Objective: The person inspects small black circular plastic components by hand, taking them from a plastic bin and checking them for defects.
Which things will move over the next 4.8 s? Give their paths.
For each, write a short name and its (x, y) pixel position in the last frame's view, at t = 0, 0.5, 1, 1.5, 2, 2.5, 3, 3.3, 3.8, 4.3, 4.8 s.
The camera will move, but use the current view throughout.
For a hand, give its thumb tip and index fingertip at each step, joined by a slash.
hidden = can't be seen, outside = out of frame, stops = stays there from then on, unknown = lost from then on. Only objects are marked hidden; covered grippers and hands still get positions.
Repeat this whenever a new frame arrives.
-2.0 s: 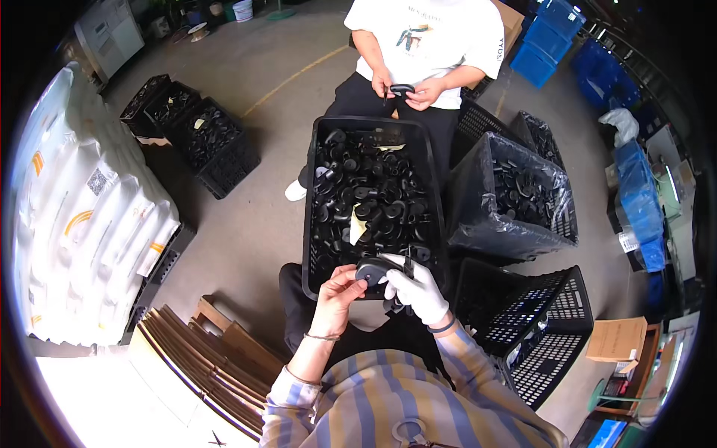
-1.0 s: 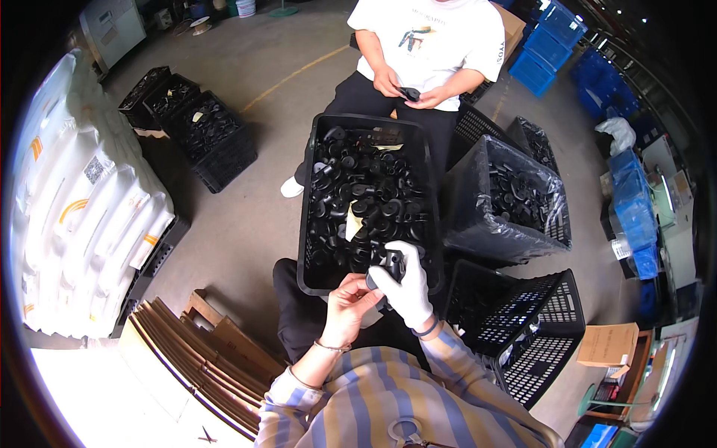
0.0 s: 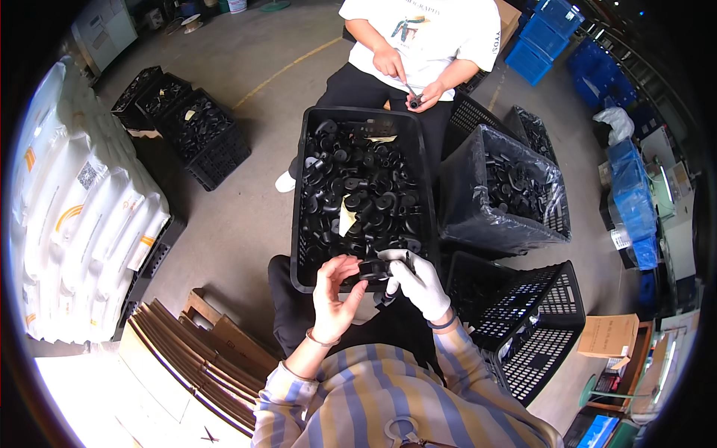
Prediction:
black plastic caster housing: (375, 269) (430, 262) hidden hidden hidden hidden hidden hidden hidden hidden hidden
black plastic caster housing: hidden hidden hidden (392, 236) (377, 261) (385, 275) (365, 270) (358, 263) (360, 266) (381, 283) (398, 312)
small trimming knife: (408, 263) (452, 255) (441, 256) (428, 256) (412, 257) (411, 261) (405, 265) (388, 275) (380, 273) hidden hidden
left hand: (365, 284)/(345, 256) (324, 273)/(319, 260) (380, 220)/(387, 200) (384, 245)/(379, 219) (370, 274)/(369, 260) (357, 260)/(373, 263) (346, 272)/(371, 259) (350, 274)/(359, 252) (360, 283)/(356, 250) (378, 298)/(373, 267) (388, 325)/(402, 301)
right hand: (394, 263)/(383, 255) (444, 259)/(437, 266) (479, 259)/(462, 258) (432, 257)/(418, 254) (394, 261)/(387, 257) (397, 268)/(393, 267) (415, 272)/(411, 266) (405, 283)/(402, 272) (393, 282)/(398, 272) (397, 277)/(402, 280) (394, 298)/(403, 323)

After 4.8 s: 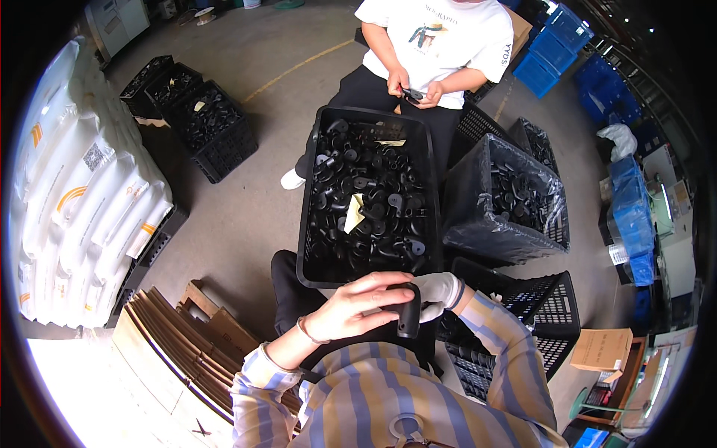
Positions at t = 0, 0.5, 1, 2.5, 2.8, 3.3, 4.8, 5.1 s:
black plastic caster housing: (404, 307) (383, 277) (386, 281) (379, 266) (377, 270) (380, 278) hidden hidden
small trimming knife: hidden hidden hidden (415, 266) (413, 286) (417, 284) (423, 242) hidden
left hand: (394, 320)/(409, 296) (367, 285)/(376, 274) (377, 302)/(379, 294) (362, 279)/(366, 269) (356, 277)/(367, 270) (371, 288)/(374, 274) (385, 254)/(389, 231) (391, 275)/(388, 238)
right hand: (400, 295)/(407, 320) (379, 273)/(377, 259) (382, 269)/(382, 261) (395, 275)/(392, 262) (399, 285)/(395, 277) (405, 287)/(402, 286) (411, 244)/(407, 227) (391, 255)/(398, 237)

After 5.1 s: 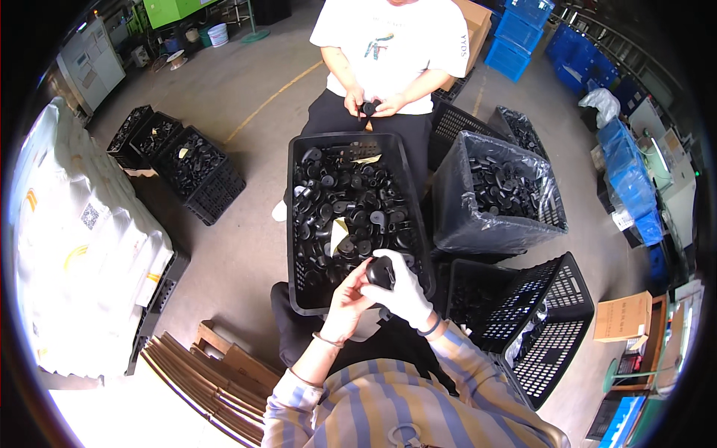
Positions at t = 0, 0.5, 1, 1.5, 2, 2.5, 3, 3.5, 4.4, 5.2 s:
black plastic caster housing: (381, 272) (384, 276) (374, 285) (368, 284) (379, 289) (376, 291) (375, 287) (377, 287) (336, 274) (333, 280)
small trimming knife: hidden hidden hidden (396, 309) (403, 294) (409, 277) hidden hidden (383, 318) (354, 290)
left hand: (377, 294)/(370, 259) (381, 300)/(370, 262) (370, 287)/(362, 272) (341, 276)/(355, 283) (354, 293)/(366, 291) (366, 305)/(367, 290) (372, 303)/(372, 294) (359, 291)/(374, 285) (322, 284)/(340, 268) (328, 296)/(328, 276)
right hand: (373, 275)/(377, 256) (386, 264)/(385, 255) (374, 297)/(378, 271) (383, 279)/(378, 290) (388, 295)/(379, 282) (390, 285)/(383, 261) (379, 280)/(377, 257) (377, 280)/(366, 254) (395, 316)/(385, 321) (372, 298)/(368, 285)

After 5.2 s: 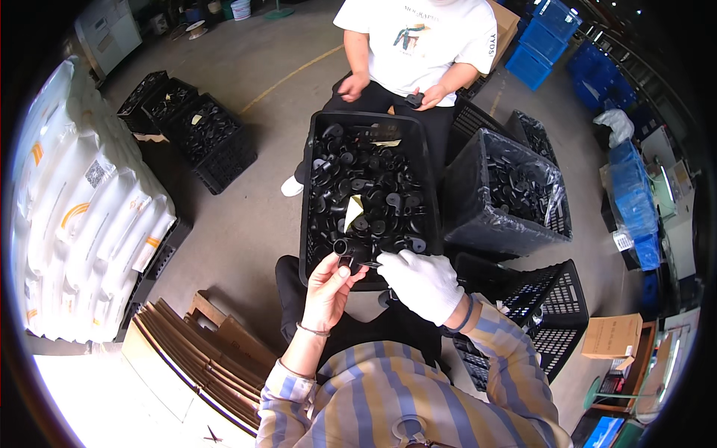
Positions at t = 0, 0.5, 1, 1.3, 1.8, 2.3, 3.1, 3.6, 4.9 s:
black plastic caster housing: (351, 253) (364, 258) (380, 274) (396, 290) (350, 247) (373, 261) (379, 259) (392, 268) hidden
small trimming knife: (373, 264) (381, 263) hidden hidden hidden hidden (397, 240) hidden (417, 227)
left hand: (345, 269)/(346, 248) (365, 278)/(350, 250) (376, 292)/(365, 264) (380, 308)/(378, 277) (344, 265)/(344, 247) (354, 273)/(356, 263) (357, 268)/(357, 265) (379, 281)/(387, 266) (386, 269)/(388, 258)
right hand: (390, 274)/(388, 261) (390, 271)/(389, 258) (392, 270)/(398, 280) (389, 287)/(404, 299) (382, 283)/(383, 286) (370, 260)/(369, 248) (382, 249)/(379, 248) (409, 251)/(387, 270) (396, 228)/(394, 227)

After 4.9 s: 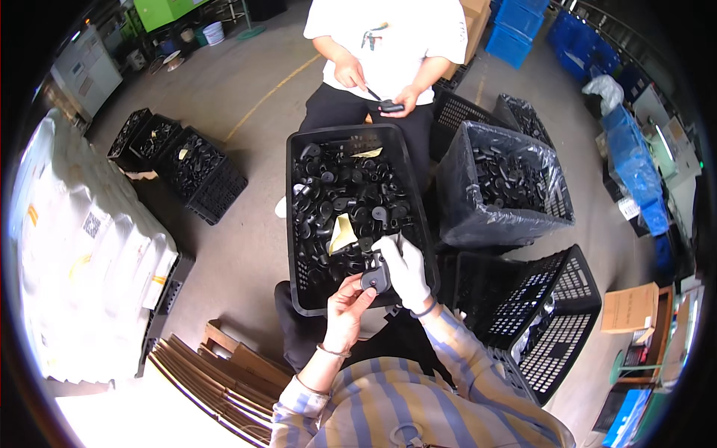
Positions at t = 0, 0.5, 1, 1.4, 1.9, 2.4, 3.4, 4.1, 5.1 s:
black plastic caster housing: (376, 277) (376, 284) (380, 275) (373, 277) (374, 282) (375, 274) (377, 281) (399, 292) hidden
small trimming knife: (399, 246) (400, 263) hidden hidden hidden (406, 265) (405, 266) (418, 336) hidden
left hand: (372, 292)/(373, 281) (355, 276)/(361, 293) (356, 275)/(367, 278) (367, 287)/(370, 278) (369, 293)/(371, 282) (363, 292)/(365, 277) (369, 299)/(367, 291) (393, 295)/(386, 280) (352, 244)/(352, 247)
right hand: (377, 250)/(376, 249) (378, 261)/(381, 253) (389, 249)/(385, 250) (383, 256)/(382, 246) (382, 258)/(381, 248) (383, 276)/(379, 260) (393, 270)/(382, 270) (411, 286)/(403, 301) (442, 268)/(431, 267)

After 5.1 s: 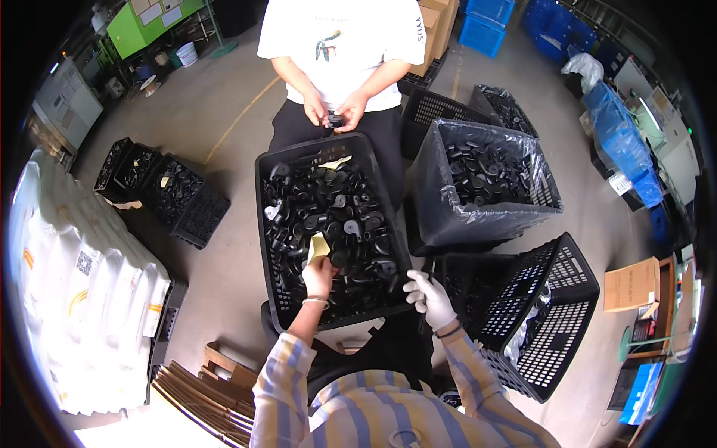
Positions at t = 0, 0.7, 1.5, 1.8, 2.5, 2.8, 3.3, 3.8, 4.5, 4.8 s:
black plastic caster housing: hidden (340, 284) (346, 291) (353, 297) (349, 306) (351, 299) (345, 305) (349, 292) (343, 300) (330, 299)
left hand: (330, 258)/(331, 260) (335, 291)/(336, 287) (340, 310)/(339, 298) (331, 312)/(336, 302) (339, 319)/(342, 305) (351, 314)/(351, 309) (328, 297)/(335, 307) (337, 301)/(345, 302) (325, 299)/(335, 304) (318, 302)/(324, 286)
right hand: (421, 276)/(410, 275) (347, 282)/(353, 267) (351, 293)/(348, 277) (359, 302)/(351, 287) (365, 304)/(357, 294) (354, 273)/(355, 272) (352, 286)/(349, 279) (343, 286)/(345, 270) (355, 287)/(349, 281) (349, 293)/(350, 293)

